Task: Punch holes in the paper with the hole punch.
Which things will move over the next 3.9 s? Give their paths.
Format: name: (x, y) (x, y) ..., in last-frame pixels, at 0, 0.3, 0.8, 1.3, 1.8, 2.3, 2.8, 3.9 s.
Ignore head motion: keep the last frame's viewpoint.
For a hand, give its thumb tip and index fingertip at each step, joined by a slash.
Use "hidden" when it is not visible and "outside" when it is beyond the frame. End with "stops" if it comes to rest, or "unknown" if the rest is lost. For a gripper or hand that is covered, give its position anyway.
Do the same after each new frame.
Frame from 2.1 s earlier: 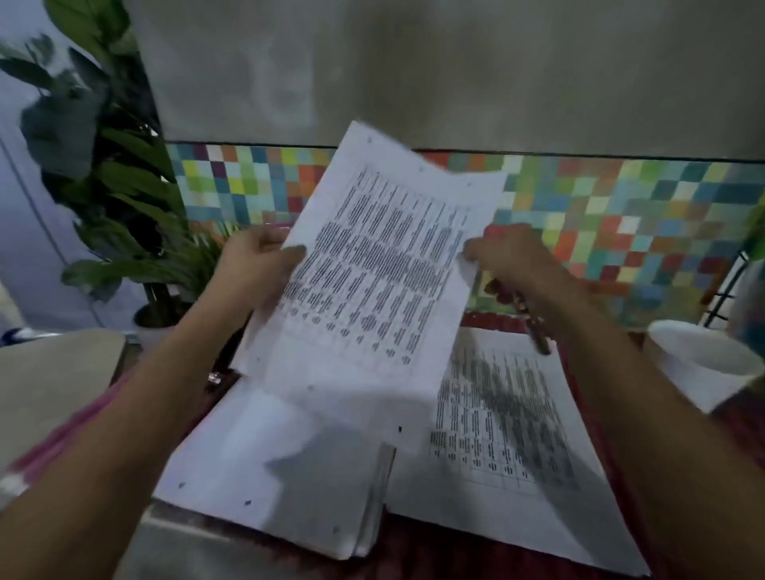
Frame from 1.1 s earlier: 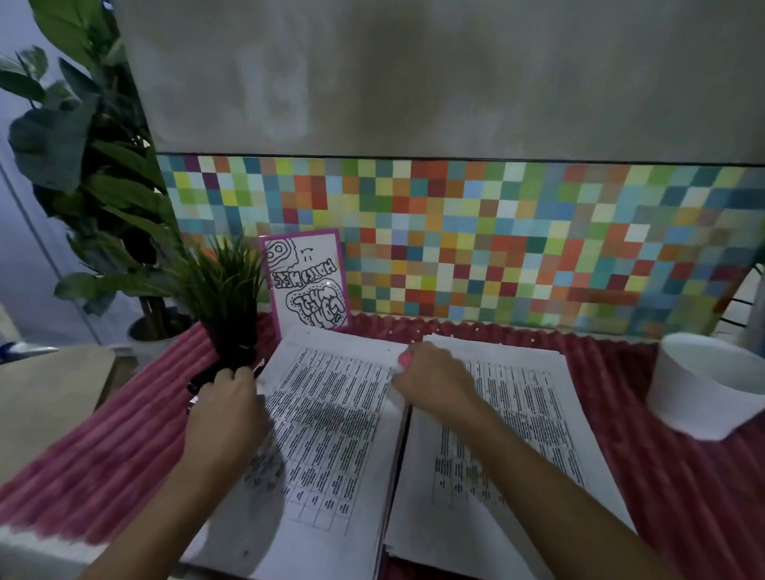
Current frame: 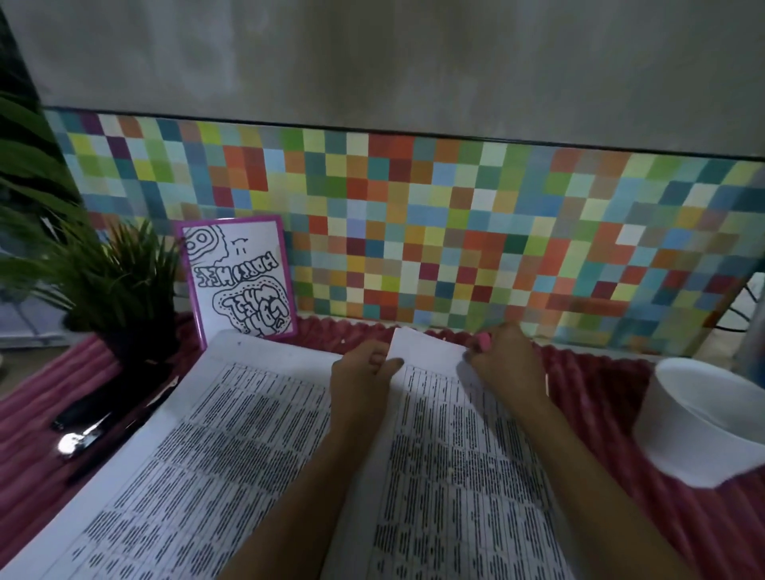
pink-handled hole punch: (484, 342) (436, 335) (440, 334) (443, 334) (434, 335) (440, 323) (434, 328) (594, 398)
printed paper sheet: (454, 472) (444, 468) (445, 467) (445, 469) (441, 468) (438, 468) (453, 480) (449, 466)
left hand: (399, 360)/(397, 364) (397, 361)/(393, 365) (398, 360)/(395, 366) (399, 357)/(390, 357) (400, 353)/(393, 346) (385, 344)/(392, 358) (395, 349)/(402, 336) (409, 345)/(406, 329)
right hand: (465, 353)/(467, 350) (418, 342)/(412, 337) (420, 340)/(414, 318) (414, 338)/(433, 323) (408, 343)/(415, 350) (425, 334)/(431, 336) (411, 339)/(408, 332) (539, 371)/(535, 351)

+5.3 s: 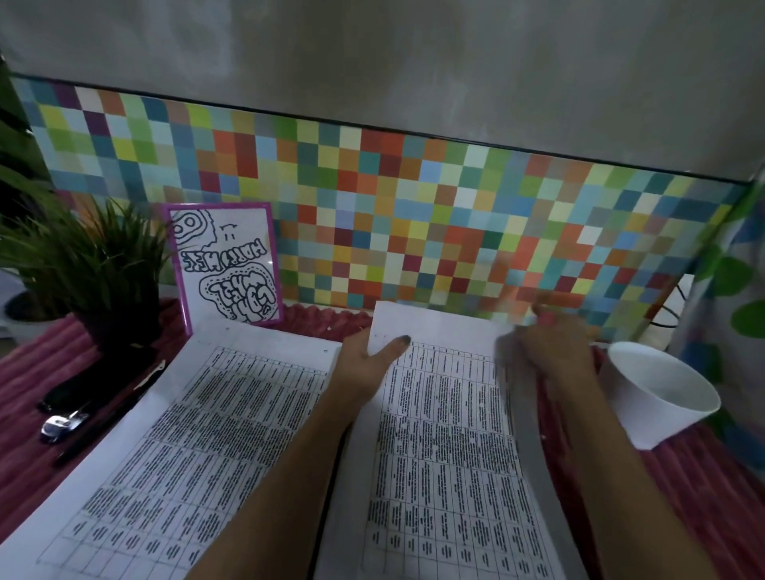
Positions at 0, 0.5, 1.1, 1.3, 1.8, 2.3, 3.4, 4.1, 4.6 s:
pink-handled hole punch: (546, 323) (565, 410) (564, 403) (562, 402) (549, 392) (552, 381) (414, 291) (418, 285) (434, 266)
printed paper sheet: (445, 445) (444, 441) (441, 443) (441, 442) (452, 442) (446, 429) (452, 452) (456, 445) (448, 449)
left hand: (404, 337)/(409, 331) (399, 338)/(404, 329) (396, 339)/(400, 329) (396, 341)/(398, 329) (402, 345)/(376, 306) (410, 331)/(397, 316) (392, 332)/(404, 326) (393, 332)/(402, 333) (402, 320)/(409, 318)
right hand: (516, 338)/(524, 319) (529, 340)/(525, 354) (528, 341)/(520, 344) (519, 335)/(523, 350) (518, 354)/(523, 334) (527, 353)/(539, 321) (403, 319)/(411, 310) (398, 307)/(410, 303) (453, 212)/(447, 218)

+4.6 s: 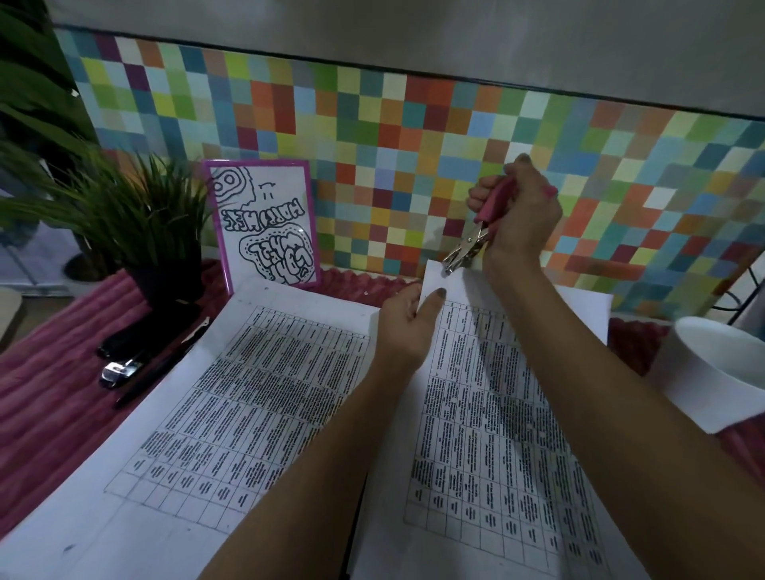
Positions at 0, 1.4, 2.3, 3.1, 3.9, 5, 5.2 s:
pink-handled hole punch: (482, 227) (469, 231) (542, 240) (537, 255) (597, 255) stops
left hand: (445, 285)/(452, 283) (439, 290)/(441, 313) (431, 285)/(431, 311) (448, 293)/(450, 291) (441, 291)/(446, 284) (446, 280)/(422, 234) (554, 286)/(552, 267)
right hand: (508, 166)/(500, 173) (496, 162)/(475, 182) (567, 181)/(552, 203) (552, 216)/(546, 197) (619, 204)/(605, 205) (644, 201)/(630, 213) (637, 198)/(615, 215)

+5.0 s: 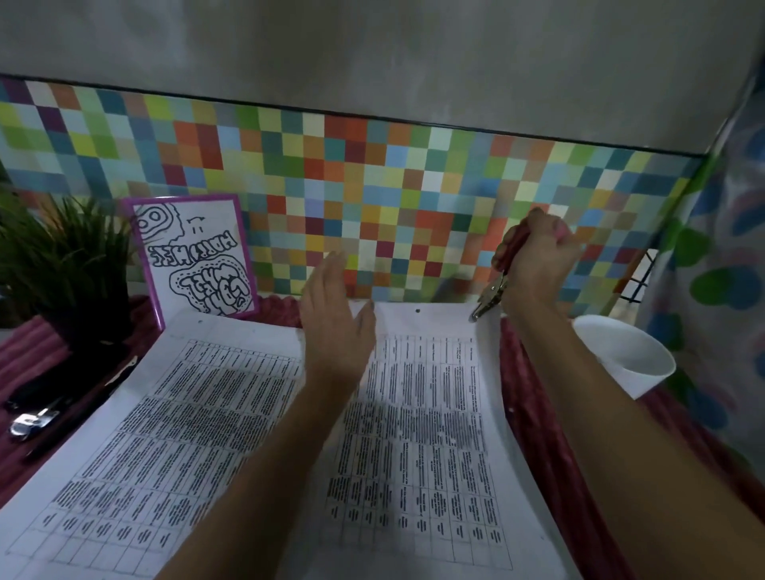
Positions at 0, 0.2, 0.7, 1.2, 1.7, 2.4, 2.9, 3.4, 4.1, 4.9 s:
pink-handled hole punch: (501, 270) (499, 270) (498, 277) (509, 285) (565, 366) (605, 293) (607, 224) (462, 283) (352, 327) (401, 320)
printed paper sheet: (414, 427) (414, 430) (414, 428) (414, 429) (433, 407) (473, 251) (439, 159) (188, 431) stops
printed paper sheet: hidden hidden hidden hidden hidden (414, 446) (414, 446) (414, 446) (414, 446) (413, 426)
left hand: (370, 300)/(345, 259) (463, 299)/(463, 281) (463, 304)/(461, 311) (470, 303)/(469, 309) (465, 270)/(468, 276) (371, 245)/(364, 256) (320, 214)/(317, 209) (79, 422)/(69, 405) (153, 388)/(153, 378) (359, 344)/(356, 336)
right hand: (529, 220)/(518, 231) (522, 218)/(508, 233) (522, 227)/(519, 223) (523, 245)/(524, 215) (482, 336)/(486, 323) (575, 215)/(586, 233) (570, 117)/(564, 149) (304, 371)/(307, 372) (352, 339)/(360, 333) (395, 341)/(398, 336)

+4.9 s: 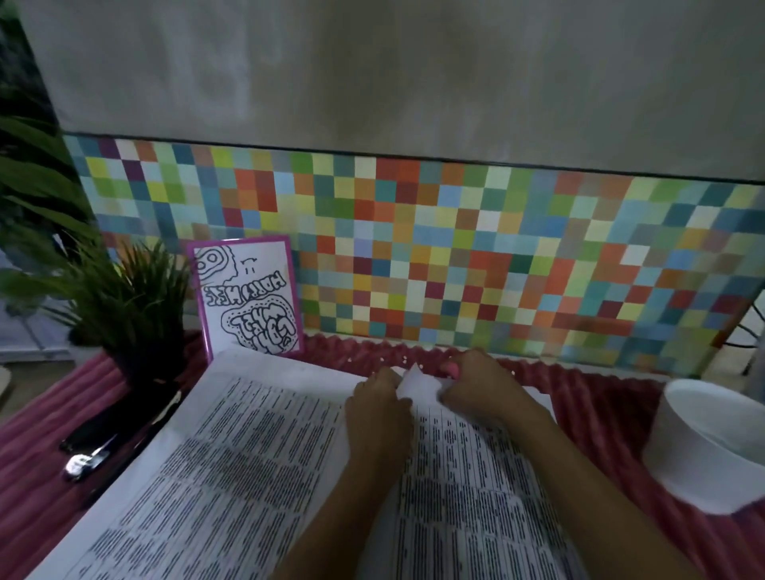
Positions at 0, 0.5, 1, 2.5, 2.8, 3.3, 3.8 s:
pink-handled hole punch: (452, 371) (457, 359) (448, 365) (488, 389) (454, 335) (461, 330) (451, 336)
printed paper sheet: (466, 502) (463, 497) (467, 506) (474, 510) (467, 510) (482, 521) (480, 518)
left hand: (405, 396)/(402, 387) (411, 386)/(403, 385) (414, 395)/(401, 366) (424, 371)/(425, 368) (415, 361)/(414, 351) (419, 358)/(430, 353) (413, 357)/(428, 357)
right hand: (444, 395)/(448, 390) (432, 375)/(447, 381) (437, 389)/(447, 392) (426, 352)/(417, 336) (431, 354)/(441, 375) (450, 342)/(445, 349) (434, 342)/(431, 348)

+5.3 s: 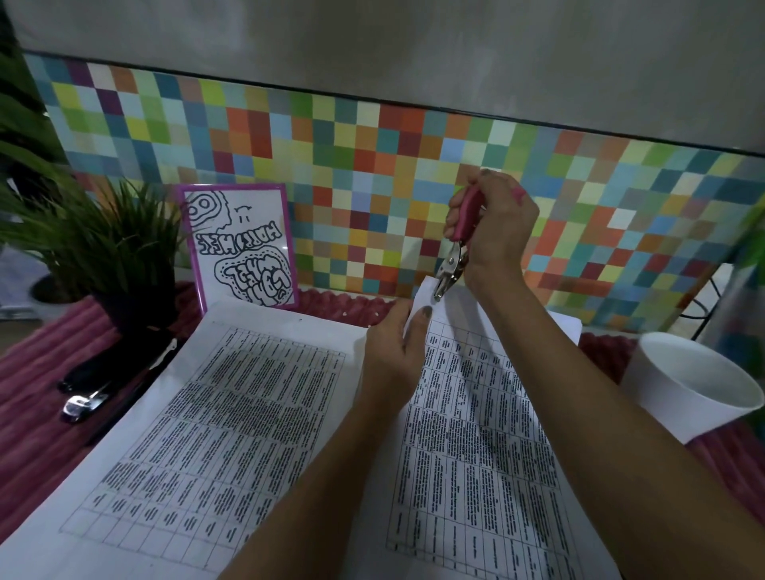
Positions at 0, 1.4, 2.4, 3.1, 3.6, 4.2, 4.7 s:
pink-handled hole punch: (461, 239) (514, 256) (520, 258) (513, 259) (510, 265) (523, 270) (505, 284)
left hand: (422, 308)/(431, 318) (412, 304)/(416, 328) (429, 306)/(429, 312) (433, 308)/(416, 316) (437, 310)/(426, 308) (424, 307)/(415, 330) (446, 313)/(422, 260)
right hand: (478, 181)/(465, 178) (529, 200)/(517, 198) (540, 204)/(538, 213) (516, 232)/(511, 192) (515, 244)/(505, 215) (533, 214)/(524, 224) (518, 222)/(503, 234)

